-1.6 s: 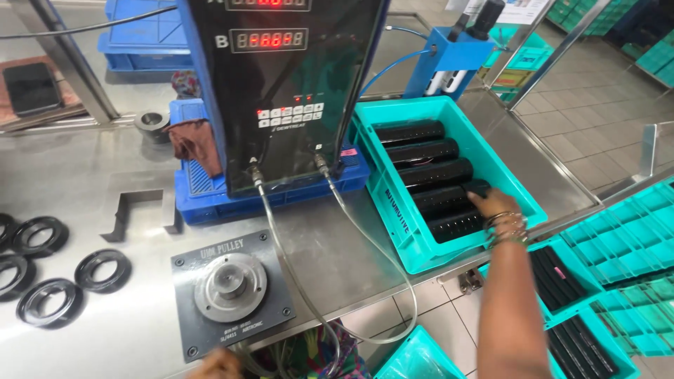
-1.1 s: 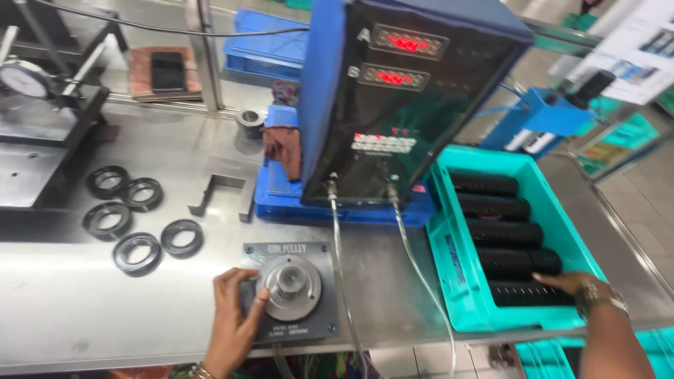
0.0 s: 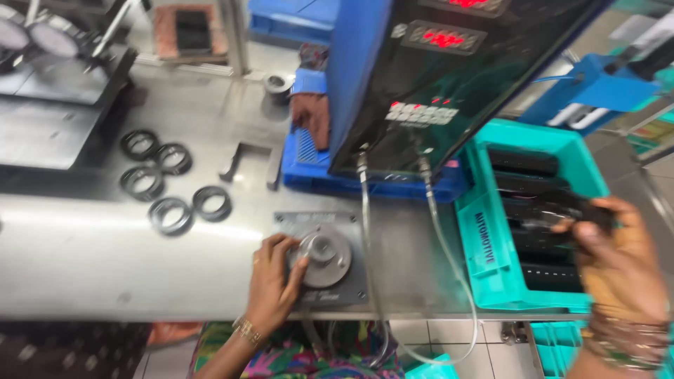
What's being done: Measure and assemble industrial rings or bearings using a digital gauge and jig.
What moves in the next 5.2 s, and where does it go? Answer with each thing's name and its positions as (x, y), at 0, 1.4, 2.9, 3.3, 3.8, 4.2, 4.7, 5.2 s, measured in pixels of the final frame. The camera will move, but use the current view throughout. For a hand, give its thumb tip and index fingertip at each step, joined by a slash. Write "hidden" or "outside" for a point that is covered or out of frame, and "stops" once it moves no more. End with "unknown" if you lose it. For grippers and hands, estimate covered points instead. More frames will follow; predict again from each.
black metal ring: (212, 203) (212, 203) (212, 203) (187, 215) (13, 256) stops
black metal ring: (548, 219) (305, 270) (233, 191) (226, 214) (77, 248) stops
black metal ring: (571, 216) (422, 246) (312, 258) (316, 259) (319, 257) (327, 256) (239, 193) (252, 167)
black metal ring: (594, 216) (440, 234) (339, 252) (385, 247) (400, 240) (403, 239) (317, 250) (328, 251)
left hand: (303, 260)/(295, 243) (320, 288)/(311, 225) (250, 207)/(248, 194) (244, 226)/(226, 217) (320, 275)/(300, 234) (341, 284)/(333, 236) (264, 200)/(237, 193) (260, 190)/(259, 176)
right hand: (576, 229)/(591, 212) (431, 243)/(436, 230) (311, 275)/(315, 257) (372, 251)/(385, 235) (396, 237)/(408, 231) (397, 239)/(410, 234) (296, 264)/(307, 253) (542, 257)/(574, 258)

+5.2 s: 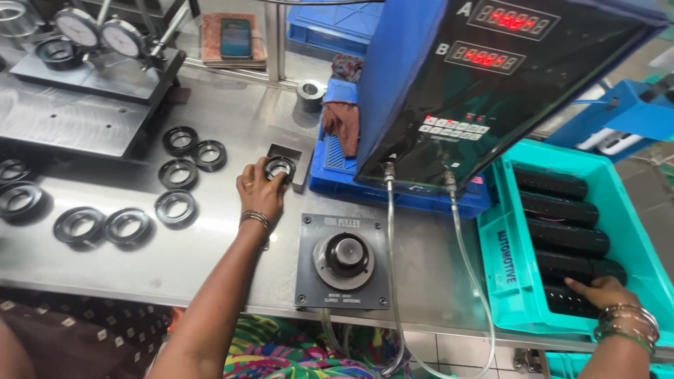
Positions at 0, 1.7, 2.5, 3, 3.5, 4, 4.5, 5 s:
black metal ring: (279, 168) hidden hidden hidden hidden hidden (158, 208) (158, 208)
black metal ring: (347, 254) (282, 194) hidden hidden hidden (209, 229) stops
black metal ring: hidden (437, 256) hidden hidden hidden (399, 271) (295, 200) (293, 203)
black metal ring: hidden (373, 238) hidden hidden (415, 265) (416, 264) (347, 253) (346, 268)
black metal ring: hidden hidden hidden hidden (393, 266) (419, 266) (335, 267) (362, 262)
left hand: (285, 190)/(285, 178) (302, 207)/(283, 194) unknown
right hand: (566, 277)/(601, 280) (344, 279)/(355, 248) (376, 262)/(375, 243) unknown

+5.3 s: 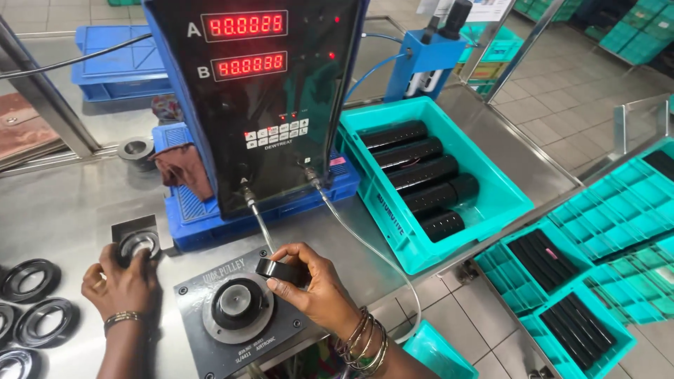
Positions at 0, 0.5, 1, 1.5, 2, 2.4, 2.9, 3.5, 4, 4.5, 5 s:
black metal ring: (138, 247) (84, 330) outside stops
black metal ring: (236, 303) (236, 303) (236, 298) (223, 295) (148, 282) (143, 246) (90, 305) (23, 340) stops
black metal ring: (281, 271) (300, 260) (314, 251) (297, 258) (247, 294) (247, 295) (247, 295) (253, 292) (150, 254) (155, 253) (124, 311)
black metal ring: hidden hidden hidden hidden hidden hidden hidden (366, 220) (234, 266) (223, 285) (237, 298)
black metal ring: hidden hidden hidden hidden hidden hidden hidden (384, 213) (242, 278) (270, 269) (297, 260)
black metal ring: hidden hidden hidden hidden hidden hidden hidden (402, 205) (255, 286) (284, 273) (313, 261)
left hand: (156, 267)/(153, 258) (112, 333)/(75, 346) (270, 318)/(237, 272) (262, 306)/(232, 270) (182, 281)/(158, 279) (168, 259)/(160, 251) (132, 303)/(99, 308) (281, 314)/(252, 266) (189, 256)/(152, 253) (179, 262)/(164, 256) (147, 317)/(118, 306)
right hand: (268, 285)/(273, 261) (286, 265)/(300, 252) (294, 260)/(311, 248) (271, 270)/(288, 256) (244, 303)/(252, 277) (435, 206)/(459, 193) (440, 203)/(453, 194) (390, 214)/(399, 187) (233, 309)/(240, 272) (225, 329)/(207, 316) (285, 278)/(295, 253)

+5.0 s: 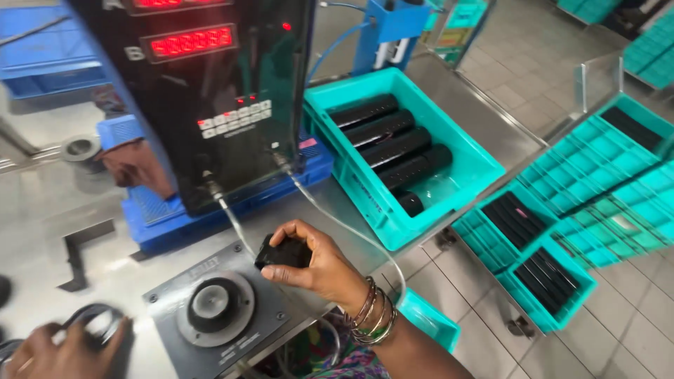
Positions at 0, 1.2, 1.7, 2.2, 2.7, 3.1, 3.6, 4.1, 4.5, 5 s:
black metal ring: (95, 326) (63, 355) (63, 355) outside outside stops
black metal ring: (214, 303) (115, 268) (110, 259) (80, 325) outside stops
black metal ring: (276, 256) (222, 270) (217, 299) (223, 296) (221, 299) (151, 259) (118, 267) (114, 292) (44, 321) (19, 334)
black metal ring: (294, 254) (226, 291) (234, 290) (299, 232) (294, 236) (236, 285) (221, 298) stops
black metal ring: hidden hidden hidden hidden hidden hidden hidden hidden (434, 186) (320, 219)
left hand: (122, 330)/(87, 322) (166, 266)/(119, 258) (140, 270)/(128, 262) (120, 320)/(79, 325) (254, 319)/(209, 276) (191, 264)/(135, 253) (151, 276)/(131, 270) (140, 294)/(110, 293) (91, 326)/(54, 332) (250, 309)/(209, 278)
right hand: (264, 277)/(272, 250) (214, 309)/(211, 288) (215, 314)/(208, 293) (288, 231)/(299, 220) (281, 237)/(297, 228) (219, 294)/(234, 274) (351, 192)/(368, 177) (409, 192)/(424, 185) (421, 182)/(429, 174) (331, 220)/(338, 187)

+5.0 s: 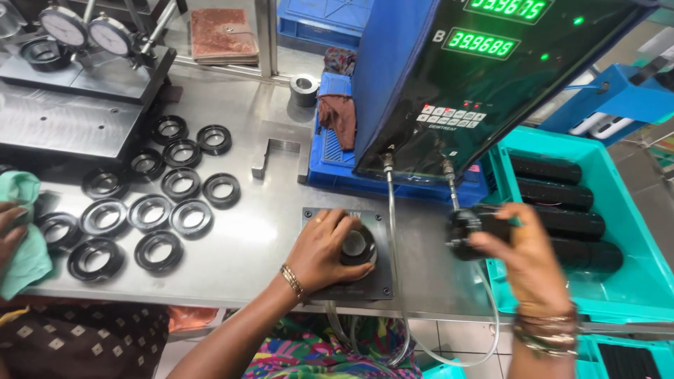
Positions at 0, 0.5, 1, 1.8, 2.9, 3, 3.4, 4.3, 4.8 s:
black metal ring: (355, 244) (275, 196) (280, 163) (219, 235) (219, 235) (219, 235) (208, 236) (176, 246) (176, 246)
black metal ring: (461, 234) (345, 224) (342, 246) (348, 242) (279, 174) (281, 166) (244, 212) (188, 213) (188, 213)
black metal ring: (480, 232) (427, 233) (373, 234) (420, 239) (343, 247) (343, 247) (343, 247) (349, 225) (277, 205)
black metal ring: (499, 230) (445, 234) (394, 238) (437, 241) (375, 238) (389, 234) (415, 232) (400, 236) (340, 250)
left hand: (371, 267)/(357, 224) (294, 205)/(273, 194) (289, 183)/(282, 174) (354, 276)/(353, 215) (292, 193)/(287, 177) (289, 185)/(286, 170) (264, 225)/(236, 213) (368, 248)/(350, 208) (294, 216)/(280, 206)
right hand: (476, 239)/(497, 216) (327, 264)/(322, 239) (361, 250)/(376, 225) (420, 241)/(435, 222) (359, 249)/(369, 230) (375, 242)/(387, 225) (406, 230)/(422, 214) (381, 231)/(397, 222) (326, 258)/(337, 237)

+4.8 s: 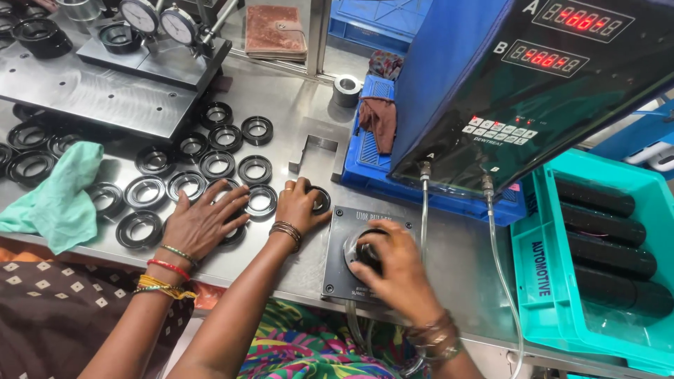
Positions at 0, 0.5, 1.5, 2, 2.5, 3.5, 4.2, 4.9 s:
black metal ring: (315, 200) (319, 164) (270, 200) (270, 200) (270, 200) hidden hidden hidden
black metal ring: (371, 251) (380, 251) (383, 254) (318, 184) (315, 183) hidden (220, 202) (220, 202)
black metal ring: hidden hidden (566, 264) (376, 248) (368, 258) (368, 258) (387, 255) (307, 181)
stack of black metal rings: hidden hidden hidden hidden hidden (596, 310) (670, 287) (379, 235)
left hand: (330, 213)/(317, 201) (321, 183)/(318, 172) (398, 283)/(391, 234) (341, 198)/(318, 184) (330, 201)/(317, 189) (273, 216)/(262, 205) (409, 278)/(400, 234) (323, 196)/(311, 180)
right hand: (362, 256)/(376, 237) (567, 278)/(579, 289) (605, 260)/(597, 264) (361, 253)/(378, 242) (600, 248)/(614, 247) (576, 297)/(582, 290) outside (356, 267)/(350, 246)

